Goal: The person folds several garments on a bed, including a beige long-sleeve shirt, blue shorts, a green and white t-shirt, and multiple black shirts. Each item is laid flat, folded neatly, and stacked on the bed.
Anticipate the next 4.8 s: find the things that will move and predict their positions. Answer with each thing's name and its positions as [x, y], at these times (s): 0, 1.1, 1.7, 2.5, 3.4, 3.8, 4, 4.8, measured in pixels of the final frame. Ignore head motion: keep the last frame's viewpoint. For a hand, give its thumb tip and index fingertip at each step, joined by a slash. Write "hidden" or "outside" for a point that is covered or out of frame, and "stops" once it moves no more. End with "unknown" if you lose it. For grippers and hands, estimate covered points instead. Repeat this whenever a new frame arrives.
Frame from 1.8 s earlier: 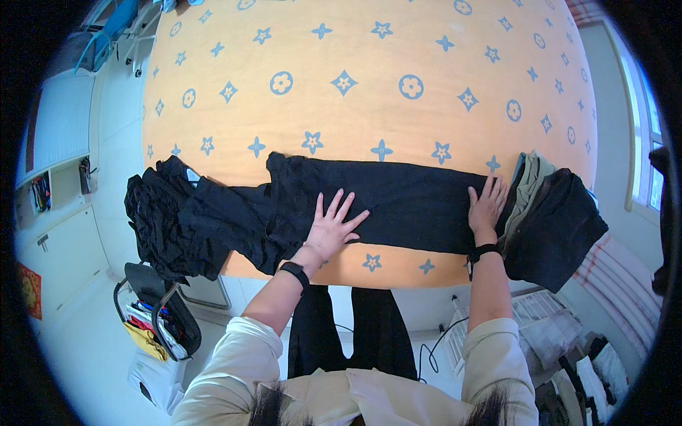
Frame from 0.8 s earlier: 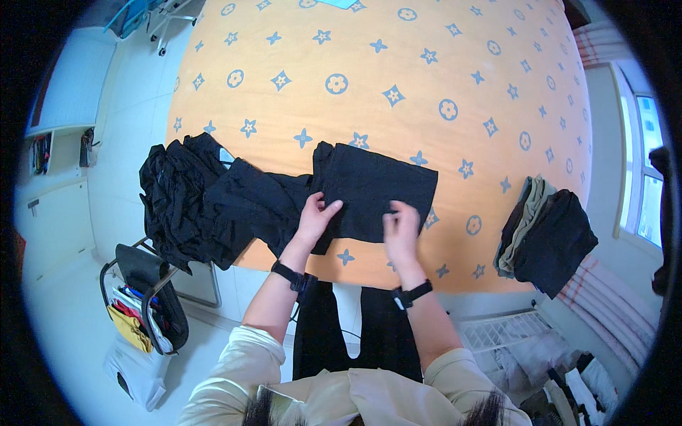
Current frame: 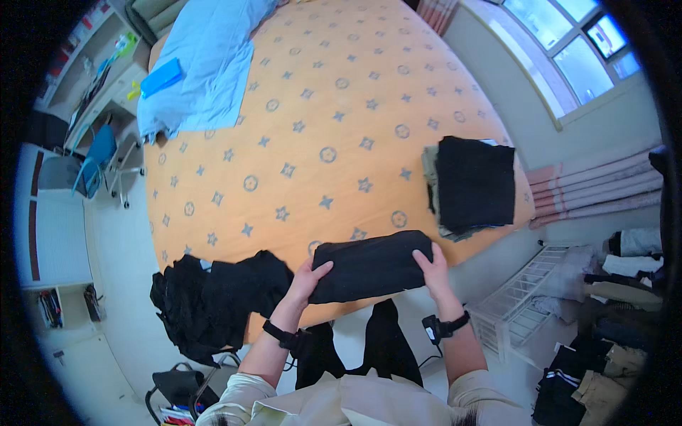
black shirt: [371, 267] [465, 174] [476, 192] stops
black T-shirt: [247, 293] [247, 293] [250, 287] [232, 295] [119, 321] [152, 307] [183, 313] [223, 365]
left hand: [332, 261]/[332, 257] [423, 221]/[411, 196] [262, 297]/[260, 302] [222, 292]/[224, 285] unknown
right hand: [415, 251]/[420, 241] [468, 168]/[472, 148] [430, 214]/[428, 187] [311, 304]/[309, 288] [201, 276]/[200, 251] [185, 114]/[186, 146] [258, 243]/[232, 138] [277, 105]/[283, 72]

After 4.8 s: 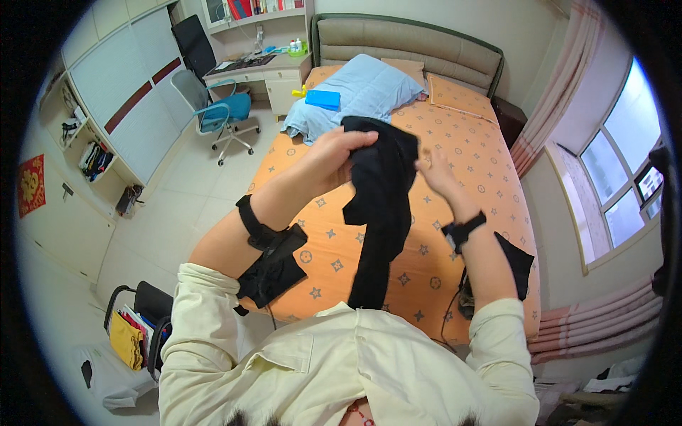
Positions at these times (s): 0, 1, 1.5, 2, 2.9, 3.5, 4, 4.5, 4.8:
black T-shirt: [382, 208] [333, 155] [343, 207] [358, 211] [340, 231] [365, 221] [370, 229] [313, 233] [319, 232]
left hand: [374, 134]/[379, 139] [278, 60]/[300, 56] [225, 111]/[225, 105] [243, 206]/[257, 166] [243, 165]/[242, 156] [230, 193]/[240, 178] [231, 185]/[236, 177] [230, 172]/[232, 167] [231, 179]/[233, 177]
right hand: [419, 160]/[427, 148] [371, 263]/[371, 242] [481, 212]/[483, 200] [525, 190]/[524, 177] [491, 250]/[492, 242] [490, 240]/[490, 221] [490, 244]/[483, 239] [437, 308]/[425, 296] [446, 295]/[443, 283]

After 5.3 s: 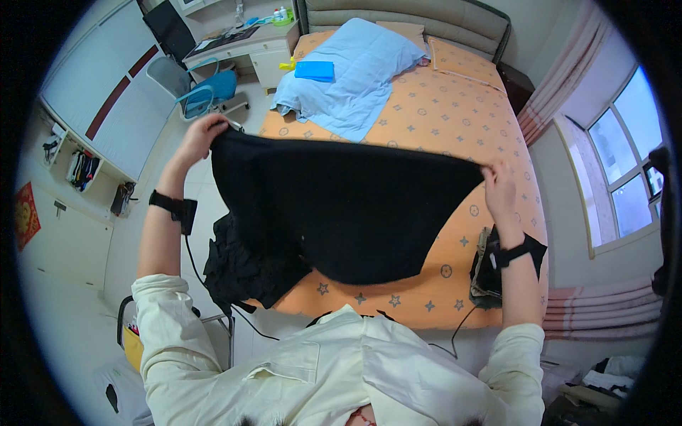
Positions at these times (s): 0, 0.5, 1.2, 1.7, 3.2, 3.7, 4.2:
black T-shirt: [346, 208] [361, 187] [385, 253] [390, 253] [385, 256] [383, 251] [386, 247]
left hand: [225, 126]/[228, 125] [233, 198]/[238, 182] [308, 312]/[313, 304] [312, 285]/[316, 284] [321, 292]/[319, 295] [325, 291]/[314, 290] [319, 272]/[314, 265]
right hand: [486, 173]/[488, 170] [503, 236]/[504, 229] [453, 321]/[453, 322] [459, 297]/[460, 294] [349, 277]/[351, 263] [357, 257]/[366, 252] [388, 255]/[389, 247]

